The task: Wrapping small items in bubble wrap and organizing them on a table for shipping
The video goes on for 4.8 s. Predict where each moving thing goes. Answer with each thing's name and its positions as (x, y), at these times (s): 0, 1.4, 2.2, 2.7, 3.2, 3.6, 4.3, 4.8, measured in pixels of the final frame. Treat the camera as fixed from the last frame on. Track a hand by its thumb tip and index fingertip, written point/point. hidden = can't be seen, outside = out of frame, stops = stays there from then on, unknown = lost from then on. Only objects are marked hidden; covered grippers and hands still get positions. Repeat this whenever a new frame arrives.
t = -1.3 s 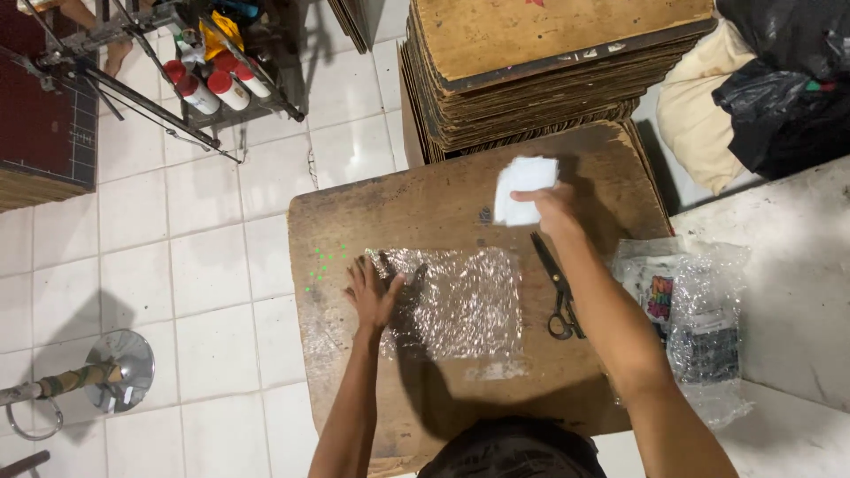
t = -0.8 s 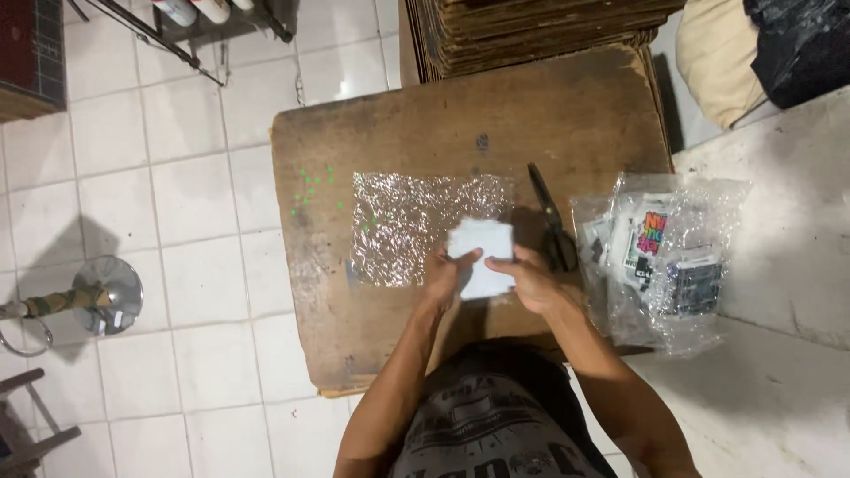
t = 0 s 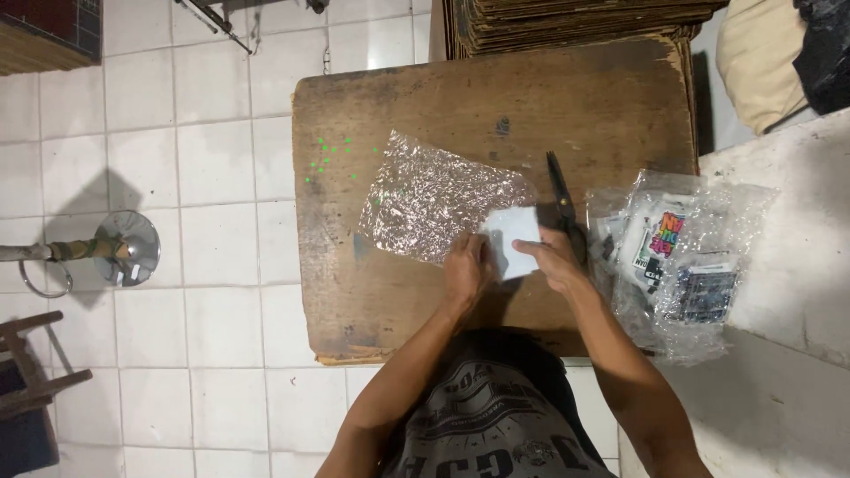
stack of white-backed stickers: (511, 242) (477, 204) (477, 204) (475, 247) (434, 139) (452, 232) (456, 230) (453, 205)
clear crinkled plastic bag: (445, 203) (504, 237) (501, 246) (486, 280) (456, 189) (465, 266) (450, 211) (446, 218)
left hand: (486, 253)/(486, 245) (453, 251)/(445, 242) (450, 278)/(461, 267) (414, 276)/(423, 272) (370, 224)/(377, 218) (415, 287)/(420, 288) (406, 229)/(399, 220) (395, 245)/(403, 240)
right hand: (511, 242)/(517, 233) (483, 231)/(495, 216) (566, 251)/(534, 236) (541, 253)/(533, 242) (544, 201)/(537, 174) (533, 279)/(519, 265) (489, 206)/(499, 197) (510, 225)/(501, 221)

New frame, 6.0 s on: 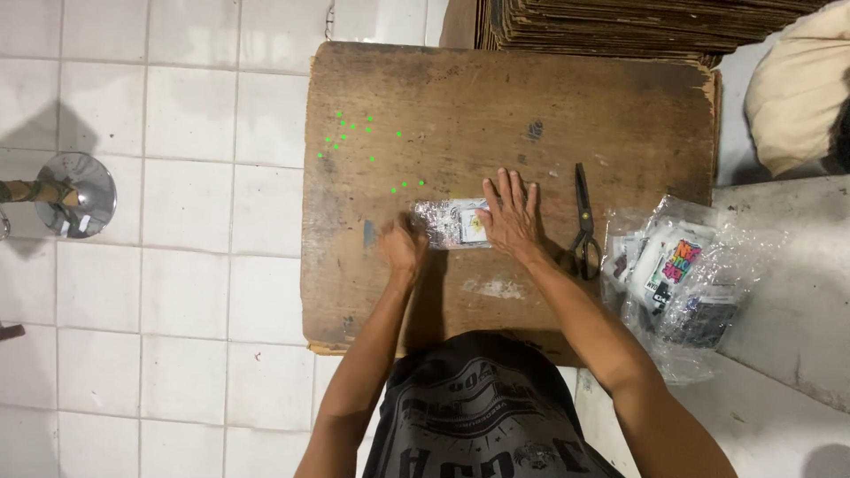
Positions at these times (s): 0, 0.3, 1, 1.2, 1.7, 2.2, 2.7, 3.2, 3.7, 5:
stack of white-backed stickers: (465, 223) (470, 223) (483, 230) (483, 230) (483, 230) hidden hidden hidden hidden hidden
clear packet of dark printed stickers: (704, 308) (704, 308) (704, 308) (718, 315) (610, 234) (477, 221) (476, 230) (481, 238) (481, 238) hidden
clear packet of blue-black stickers: hidden hidden hidden hidden (712, 325) (712, 325) (712, 325) (711, 349) (615, 310) (476, 232)
left hand: (425, 232)/(411, 219) (474, 224)/(461, 197) (476, 230)/(470, 198) (502, 239)/(508, 206) (603, 276)/(597, 271) (428, 218)/(419, 219) (419, 237)/(392, 219) (460, 265)/(450, 241) (603, 287)/(590, 280) (486, 242)/(466, 207)
right hand: (477, 212)/(486, 183) (478, 212)/(485, 182) (659, 289)/(709, 296) (675, 311)/(721, 311) (585, 303)/(608, 277) (509, 235)/(531, 222) (513, 244)/(542, 226) (691, 323)/(701, 315) (616, 352)/(651, 335) (520, 224)/(531, 206)

